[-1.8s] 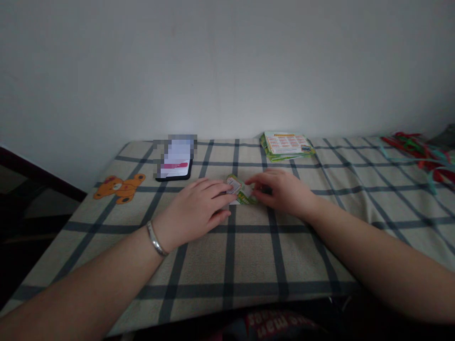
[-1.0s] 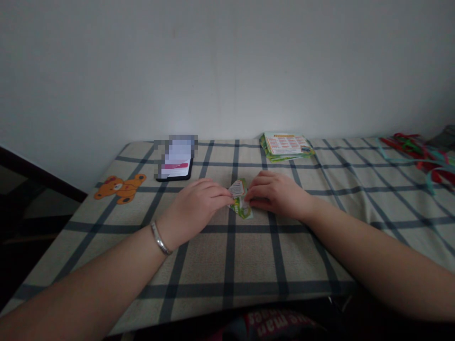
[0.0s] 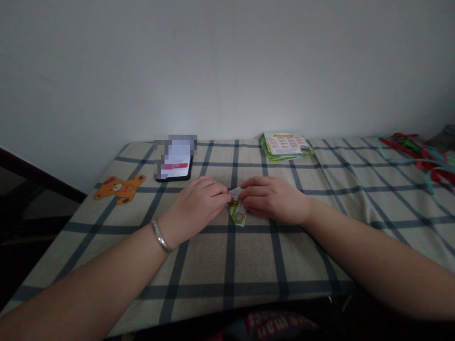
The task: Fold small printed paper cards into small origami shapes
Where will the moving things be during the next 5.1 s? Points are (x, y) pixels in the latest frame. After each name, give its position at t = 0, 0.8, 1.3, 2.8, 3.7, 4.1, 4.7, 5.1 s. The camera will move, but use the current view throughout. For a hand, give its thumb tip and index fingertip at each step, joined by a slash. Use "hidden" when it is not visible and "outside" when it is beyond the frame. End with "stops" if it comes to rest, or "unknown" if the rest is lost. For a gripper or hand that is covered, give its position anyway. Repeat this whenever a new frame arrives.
folded printed paper card: (237, 206) (235, 208) (236, 207) (237, 196) stops
left hand: (226, 204)/(229, 203) (227, 204)/(229, 201) (224, 203)/(228, 202) (228, 206)/(229, 205) (234, 200)/(231, 201) (233, 197)/(231, 200) stops
right hand: (248, 210)/(243, 208) (243, 211)/(245, 209) (243, 211)/(248, 206) (247, 202)/(251, 201) (243, 199)/(244, 197) (245, 195)/(245, 196) stops

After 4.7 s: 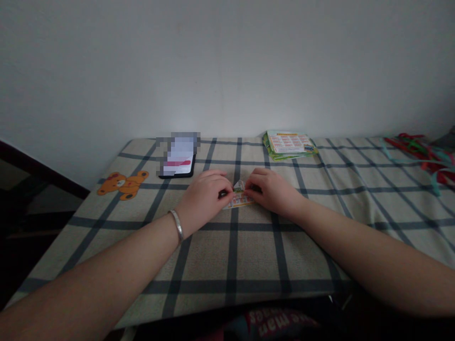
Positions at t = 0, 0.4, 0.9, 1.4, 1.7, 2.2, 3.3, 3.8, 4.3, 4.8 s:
left hand: (233, 194)/(230, 197) (233, 193)/(231, 193) (232, 195)/(240, 194) (236, 203)/(242, 198) (236, 203)/(241, 198) (234, 205)/(239, 199) (235, 204)/(242, 200) (236, 205)/(245, 198) (239, 213)/(242, 199) (238, 213)/(243, 198)
right hand: (247, 191)/(248, 193) (246, 191)/(247, 193) (246, 188)/(249, 191) (252, 187)/(249, 187) (252, 197)/(247, 196) (249, 199)/(241, 196) (274, 191)/(262, 198) (279, 192)/(270, 198) (257, 200)/(247, 200) (257, 200)/(248, 199)

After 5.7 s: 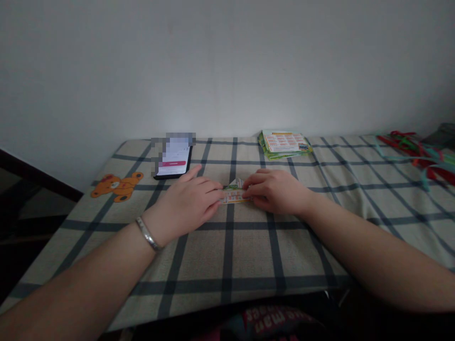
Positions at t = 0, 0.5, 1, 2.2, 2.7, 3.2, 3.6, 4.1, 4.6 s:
folded printed paper card: (236, 192) (236, 192) (237, 192) (236, 190) (236, 191) (233, 183) (235, 184) (237, 187) (235, 187)
left hand: (219, 202)/(225, 198) (215, 200)/(218, 200) (216, 200)/(216, 202) (222, 194)/(225, 189) (221, 194)/(222, 195) (220, 187)/(224, 177) (222, 188)/(220, 189) (228, 195)/(233, 190) (227, 196)/(228, 195)
right hand: (254, 198)/(244, 200) (255, 198)/(246, 201) (259, 197)/(252, 200) (251, 190)/(250, 186) (250, 190)/(250, 187) (252, 187)/(250, 186) (251, 184)/(250, 184) (250, 185)/(250, 186) (245, 197)/(246, 194)

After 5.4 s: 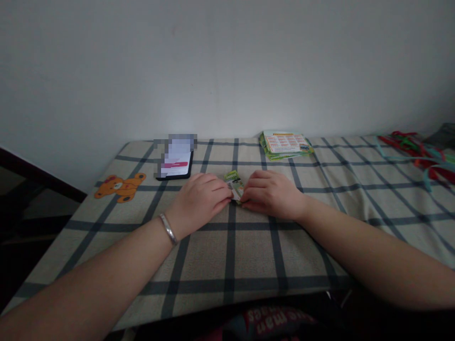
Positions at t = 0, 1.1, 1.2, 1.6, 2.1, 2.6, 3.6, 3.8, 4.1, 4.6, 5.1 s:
folded printed paper card: (235, 187) (239, 196) (238, 198) (236, 200) (238, 195) (240, 194) (238, 191) stops
left hand: (229, 199)/(229, 198) (229, 202)/(228, 204) (229, 203)/(229, 203) (229, 200)/(229, 200) (231, 201)/(233, 200) (233, 208)/(235, 202) (233, 199)/(231, 200) (232, 197)/(229, 200) (232, 197)/(230, 200) (231, 196)/(229, 198) (229, 195)/(231, 196)
right hand: (244, 205)/(243, 201) (248, 198)/(244, 197) (247, 200)/(244, 198) (246, 203)/(245, 200) (245, 202)/(252, 199) (252, 204)/(252, 200) (249, 193)/(247, 194) (248, 192)/(247, 194) stops

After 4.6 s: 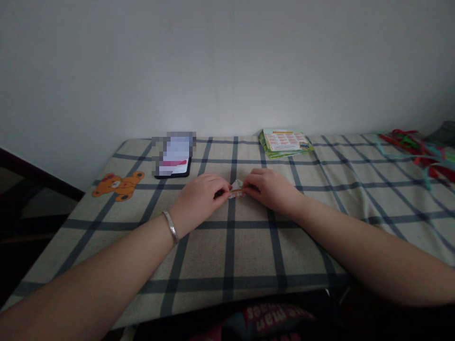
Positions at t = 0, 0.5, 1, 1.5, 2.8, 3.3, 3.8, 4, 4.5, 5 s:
left hand: (230, 194)/(228, 196) (228, 193)/(231, 194) (230, 196)/(235, 198) (229, 197)/(237, 198) (229, 202)/(240, 198) (229, 202)/(242, 197) (225, 202)/(238, 197) (220, 201)/(231, 199) (216, 199)/(226, 201) (213, 199)/(223, 202)
right hand: (245, 189)/(246, 192) (243, 191)/(245, 193) (244, 189)/(245, 192) (245, 189)/(245, 190) (255, 196)/(249, 198) (263, 194)/(259, 197) (267, 193)/(262, 196) stops

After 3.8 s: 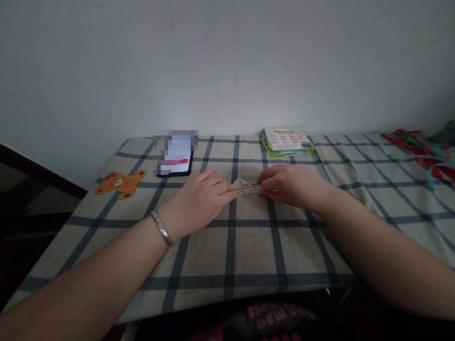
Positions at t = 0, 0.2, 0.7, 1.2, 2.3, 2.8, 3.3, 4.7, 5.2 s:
folded printed paper card: (242, 188) (242, 188) (241, 188) (241, 187) (240, 188) (231, 188) (230, 189) (235, 189) (237, 190)
left hand: (226, 200)/(239, 196) (221, 199)/(232, 198) (218, 197)/(227, 200) (214, 198)/(224, 201) (221, 200)/(226, 195) (228, 198)/(233, 173) (226, 197)/(233, 178) (225, 191)/(226, 194) (233, 200)/(230, 195)
right hand: (268, 192)/(263, 195) (269, 192)/(264, 195) (271, 192)/(267, 195) (271, 193)/(265, 195) (258, 191)/(258, 187) (251, 193)/(251, 193) (247, 195)/(249, 193) (248, 195)/(238, 187) (245, 193)/(243, 193)

